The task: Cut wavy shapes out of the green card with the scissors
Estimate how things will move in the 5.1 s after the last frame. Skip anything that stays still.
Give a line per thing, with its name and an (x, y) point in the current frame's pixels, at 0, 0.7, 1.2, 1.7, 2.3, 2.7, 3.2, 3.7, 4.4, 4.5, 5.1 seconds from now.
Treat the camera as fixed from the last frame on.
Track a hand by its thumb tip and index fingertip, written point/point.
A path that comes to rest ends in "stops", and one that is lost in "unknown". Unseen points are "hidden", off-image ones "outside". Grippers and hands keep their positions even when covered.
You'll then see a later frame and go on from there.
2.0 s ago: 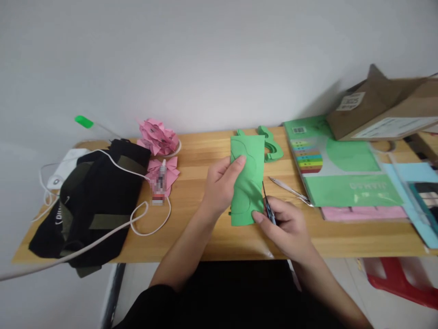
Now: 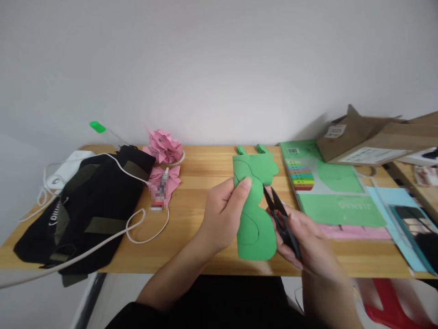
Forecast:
folded green card with wavy outline: (255, 208) (254, 183) (255, 176) (255, 181) (256, 190) (257, 189) (255, 187) (252, 193) (261, 205) (261, 206) (266, 207)
black scissors with blue grips: (281, 220) (304, 178) (292, 191) (280, 208) (282, 230) (282, 228) (291, 215) (298, 206) (288, 203) stops
left hand: (249, 179)/(251, 207) (252, 158)/(256, 178) (252, 152)/(242, 173) (253, 152)/(250, 174) (255, 159)/(267, 178) (256, 159)/(268, 179) (253, 158)/(264, 177) (253, 159)/(270, 179) (264, 170)/(241, 201) stops
right hand: (291, 216)/(274, 233) (285, 179)/(276, 189) (266, 197)/(262, 180) (251, 228)/(263, 178) (250, 235)/(258, 188) (249, 234)/(258, 185) (260, 220)/(266, 185) (297, 223)/(267, 196) (292, 191)/(275, 222) (293, 191)/(276, 222) (292, 190)/(283, 224)

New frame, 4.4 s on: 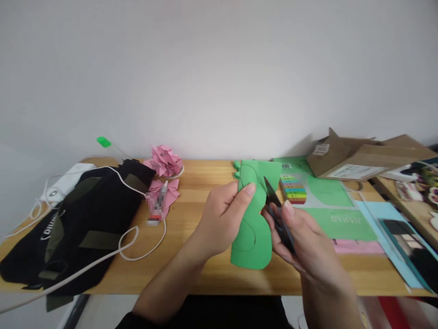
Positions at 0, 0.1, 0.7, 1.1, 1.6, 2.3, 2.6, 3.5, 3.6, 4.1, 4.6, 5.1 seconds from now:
folded green card with wavy outline: (254, 216) (254, 216) (258, 217) (258, 218) (257, 222) (250, 224) (249, 225) (251, 227) (249, 230) (245, 232) (242, 233) (242, 233)
left hand: (256, 183)/(236, 211) (256, 183)/(236, 211) (255, 184)/(236, 212) (256, 185)/(236, 212) (257, 187)/(240, 214) (256, 189)/(235, 216) (257, 189)/(234, 213) (258, 189)/(235, 215) (259, 190)/(235, 216) (262, 192)/(239, 220) (260, 193)/(233, 217) (258, 193)/(237, 217)
right hand: (281, 203)/(268, 232) (281, 203)/(268, 232) (281, 201)/(274, 234) (281, 203)/(279, 236) (283, 202)/(278, 234) (282, 207)/(286, 239) (284, 207)/(287, 241) (285, 206)/(288, 241) (289, 208)/(289, 243) (288, 209)/(298, 245) (288, 210)/(299, 246) (284, 207)/(296, 242)

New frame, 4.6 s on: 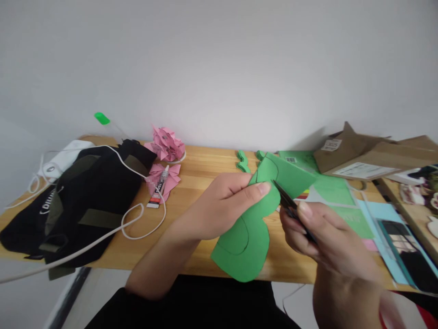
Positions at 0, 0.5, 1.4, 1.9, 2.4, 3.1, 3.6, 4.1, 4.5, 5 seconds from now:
folded green card with wavy outline: (250, 223) (249, 223) (262, 224) (263, 226) (263, 228) (271, 228) (271, 230) (268, 232) (264, 232) (262, 230)
black scissors with blue grips: (291, 207) (289, 206) (288, 201) (286, 202) (284, 202) (281, 200) (281, 201) (281, 202) (281, 202) (283, 199)
left hand: (273, 183)/(241, 206) (271, 183)/(245, 207) (271, 182)/(255, 208) (272, 180)/(264, 211) (270, 180)/(262, 209) (270, 181)/(262, 208) (272, 182)/(288, 197) (272, 183)/(296, 195) (270, 183)/(287, 199) (271, 188)/(273, 205)
right hand: (301, 203)/(306, 240) (295, 199)/(302, 236) (297, 192)/(287, 226) (291, 194)/(289, 231) (288, 193)/(293, 231) (283, 193)/(275, 226) unknown

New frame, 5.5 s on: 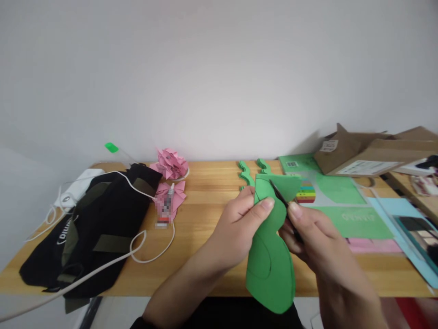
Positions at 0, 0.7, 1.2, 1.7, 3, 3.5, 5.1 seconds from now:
folded green card with wavy outline: (270, 244) (261, 246) (260, 253) (260, 251) (250, 255) (249, 255) (235, 261)
left hand: (274, 199)/(279, 216) (273, 201)/(272, 224) (278, 207)/(271, 233) (278, 206)/(278, 228) (276, 213)/(267, 235) (276, 214)/(268, 235) (273, 222)/(247, 243)
right hand: (289, 204)/(298, 241) (293, 207)/(307, 245) (297, 203)/(309, 241) (293, 201)/(307, 242) (294, 205)/(316, 242) (297, 204)/(317, 241) unknown

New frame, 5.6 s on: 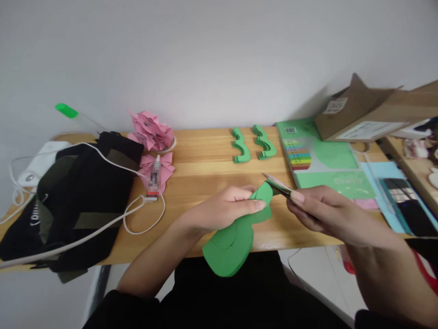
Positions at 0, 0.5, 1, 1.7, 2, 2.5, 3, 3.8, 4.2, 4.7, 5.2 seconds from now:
folded green card with wavy outline: (237, 234) (241, 229) (245, 204) (220, 203) (208, 198) (202, 179) stops
black scissors with blue grips: (283, 190) (290, 199) (265, 191) (280, 166) (270, 161) (269, 162) (266, 168) (342, 246) (376, 222) (351, 200) (344, 201)
thin green card offcut: (276, 184) (270, 173) (270, 173) (252, 180) (247, 182) (249, 180) (252, 181) (302, 226) (342, 201) (328, 186) hidden
green paper pack in plastic sleeve: (324, 164) (324, 164) (324, 164) (324, 164) (324, 164) (324, 164) (324, 164) (328, 162) (358, 143) (370, 133) (374, 136)
left hand: (267, 204)/(257, 220) (269, 206)/(256, 216) (252, 182)/(249, 194) (214, 183)/(214, 186) (199, 179)/(201, 181) (224, 192)/(227, 193) (225, 192)/(229, 193) (312, 188)/(306, 193) (355, 124)/(345, 132) (363, 112)/(351, 123) (365, 118)/(352, 130)
right hand: (291, 193)/(317, 223) (296, 196)/(308, 222) (250, 198)/(253, 204) (269, 170)/(271, 179) (266, 169)/(270, 175) (262, 166)/(267, 177) (266, 175)/(266, 180) (338, 247)/(329, 241) (350, 214)/(350, 222) (335, 191)/(328, 198) (336, 189)/(328, 189)

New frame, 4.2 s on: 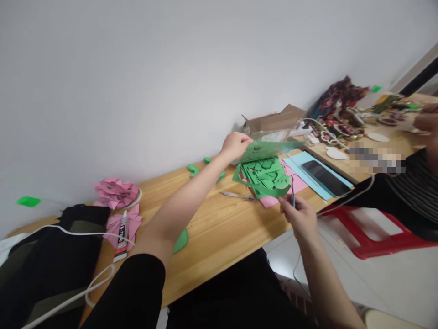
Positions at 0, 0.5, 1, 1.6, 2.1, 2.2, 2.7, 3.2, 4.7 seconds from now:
black scissors with blue grips: (293, 196) (285, 188) (283, 190) (293, 211) (290, 201) (286, 199) (283, 197) (273, 202) (235, 201)
green paper pack in plastic sleeve: (267, 149) (267, 142) (270, 143) (260, 169) stops
left hand: (251, 141)/(252, 146) (250, 134)/(250, 141) (252, 137)/(253, 144) (260, 195)/(259, 195) (243, 207)/(244, 201) (245, 206)/(247, 201) (245, 205)/(244, 207) (245, 205)/(244, 206) (174, 226)/(172, 214)
right hand: (277, 198)/(283, 204) (274, 185)/(272, 192) (274, 183)/(272, 185) (285, 199)/(282, 203) (275, 199)/(280, 207) (270, 200)/(277, 205) (268, 197)/(272, 200) (261, 205)/(263, 208) (232, 207)/(241, 206)

